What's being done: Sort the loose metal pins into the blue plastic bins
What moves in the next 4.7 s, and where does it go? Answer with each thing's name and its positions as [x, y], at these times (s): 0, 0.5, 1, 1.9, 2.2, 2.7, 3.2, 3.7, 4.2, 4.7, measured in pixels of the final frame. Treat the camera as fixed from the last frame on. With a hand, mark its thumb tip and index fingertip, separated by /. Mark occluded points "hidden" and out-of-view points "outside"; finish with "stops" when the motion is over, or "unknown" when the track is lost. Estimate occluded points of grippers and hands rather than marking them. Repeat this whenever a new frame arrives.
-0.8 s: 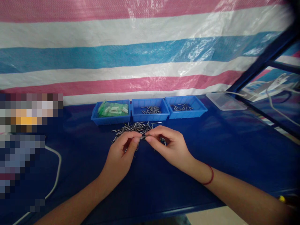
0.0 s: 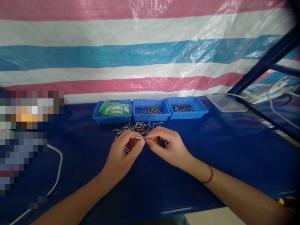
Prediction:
metal pin: [142, 139] [167, 107] hidden hidden hidden hidden hidden hidden hidden hidden
metal pin: hidden hidden hidden hidden hidden [144, 134] [145, 136] [146, 133] [174, 105] hidden
left hand: [141, 142]/[141, 141] [139, 139]/[139, 137] [133, 142]/[138, 137] [141, 140]/[140, 138] [140, 139]/[138, 140] [142, 137]/[141, 135] [141, 138]/[141, 138] [140, 137]/[141, 137] [139, 137]/[141, 131] [131, 143]/[133, 135]
right hand: [149, 141]/[147, 144] [165, 115]/[160, 117] [163, 118]/[159, 121] [149, 134]/[148, 141] [148, 139]/[145, 139] [147, 137]/[144, 137] [147, 140]/[143, 140] [150, 135]/[149, 134] [179, 107]/[177, 105] [166, 117]/[164, 113]

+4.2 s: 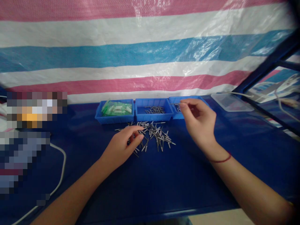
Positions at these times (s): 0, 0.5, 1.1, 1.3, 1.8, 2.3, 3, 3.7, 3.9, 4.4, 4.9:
metal pin: hidden hidden hidden hidden [148, 133] [150, 134] [156, 117] hidden hidden hidden hidden
left hand: [142, 137]/[144, 131] [134, 143]/[136, 134] [130, 132]/[134, 130] [133, 129]/[134, 126] [146, 137]/[143, 135] [149, 141]/[148, 136] [145, 139]/[144, 129] [141, 143]/[145, 141] [141, 143]/[143, 142] [140, 139]/[141, 140] [147, 139]/[146, 140]
right hand: [184, 106]/[181, 104] [170, 117]/[167, 112] [159, 128]/[156, 128] [154, 133]/[151, 130] [152, 137]/[151, 133] [153, 136]/[151, 135] [158, 125]/[156, 128] [172, 113]/[169, 118] [169, 116]/[166, 122] [159, 124]/[157, 131] [150, 140]/[147, 140]

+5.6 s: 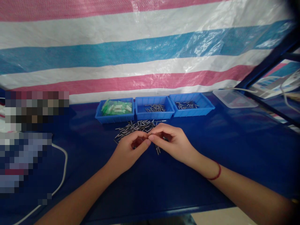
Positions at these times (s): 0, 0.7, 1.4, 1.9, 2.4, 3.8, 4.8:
metal pin: [149, 136] [150, 120] hidden hidden hidden hidden hidden
left hand: [150, 141]/[151, 140] [145, 138]/[144, 131] [162, 164]/[168, 157] [155, 154]/[160, 154] [73, 106]/[64, 100] [154, 153]/[153, 154] [74, 112]/[62, 113]
right hand: [151, 138]/[149, 138] [156, 127]/[152, 131] [173, 110]/[169, 114] [170, 113]/[166, 119] [166, 116]/[163, 122] [159, 123]/[156, 131] [158, 125]/[155, 133]

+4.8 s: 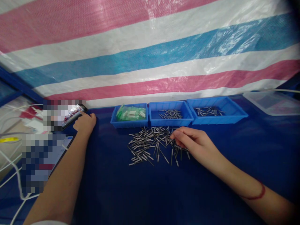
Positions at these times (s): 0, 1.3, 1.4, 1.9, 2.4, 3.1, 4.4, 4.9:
left hand: [93, 115]/[83, 115] [90, 116]/[80, 116] [91, 116]/[80, 117] [91, 116]/[77, 116] [92, 113]/[73, 115] [150, 134]/[148, 138] [157, 146]/[157, 144] [157, 146]/[158, 143]
right hand: [175, 133]/[172, 142] [167, 148]/[165, 154] [167, 148]/[165, 154] [167, 148]/[165, 155] [167, 148]/[165, 154] [158, 160]/[158, 160] [162, 151]/[159, 151] [167, 147]/[165, 146]

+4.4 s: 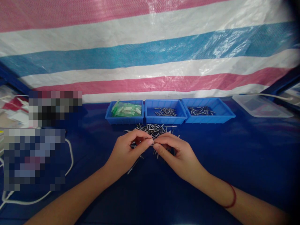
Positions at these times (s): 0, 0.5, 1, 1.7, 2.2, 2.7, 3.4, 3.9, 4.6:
metal pin: hidden hidden hidden hidden hidden hidden [147, 155] [154, 143] [157, 145]
left hand: [151, 141]/[151, 140] [151, 141]/[152, 139] [145, 150]/[145, 142] [137, 147]/[137, 151] [153, 147]/[154, 150] [156, 150]/[157, 148] [147, 157]/[150, 150] [151, 145]/[151, 146] [156, 148]/[154, 148]
right hand: [156, 147]/[152, 147] [161, 143]/[159, 141] [203, 106]/[199, 104] [171, 130]/[168, 127] [159, 144]/[158, 144] [160, 146]/[158, 145] [206, 103]/[195, 109] [160, 144]/[156, 139] [160, 147]/[158, 146]

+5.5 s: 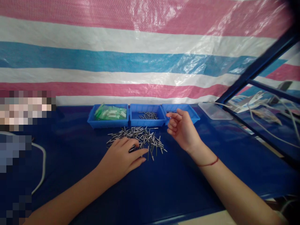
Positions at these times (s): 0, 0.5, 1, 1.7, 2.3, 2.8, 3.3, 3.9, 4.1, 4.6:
metal pin: hidden [140, 148] [140, 143] [136, 144] hidden hidden hidden hidden hidden hidden
metal pin: hidden hidden hidden hidden hidden hidden hidden [144, 136] [139, 141] [138, 145]
pile of loose metal pins: [141, 139] [141, 139] [141, 139] [141, 139] [141, 139] [136, 142] [136, 141] [139, 143] stops
left hand: [142, 158]/[147, 152] [134, 150]/[138, 150] [135, 145]/[141, 143] [137, 148]/[137, 146] [126, 149]/[122, 149] [116, 162]/[111, 129] [125, 150]/[124, 139] [137, 147]/[135, 140] [136, 146]/[136, 143] [133, 146]/[134, 145]
right hand: [178, 108]/[169, 116] [153, 129]/[153, 137] [143, 144]/[142, 145] [144, 146]/[141, 146] [170, 111]/[164, 117] [163, 155]/[160, 139] [154, 146]/[152, 145] [147, 139]/[144, 137] [142, 144]/[138, 142] [139, 149]/[136, 150]

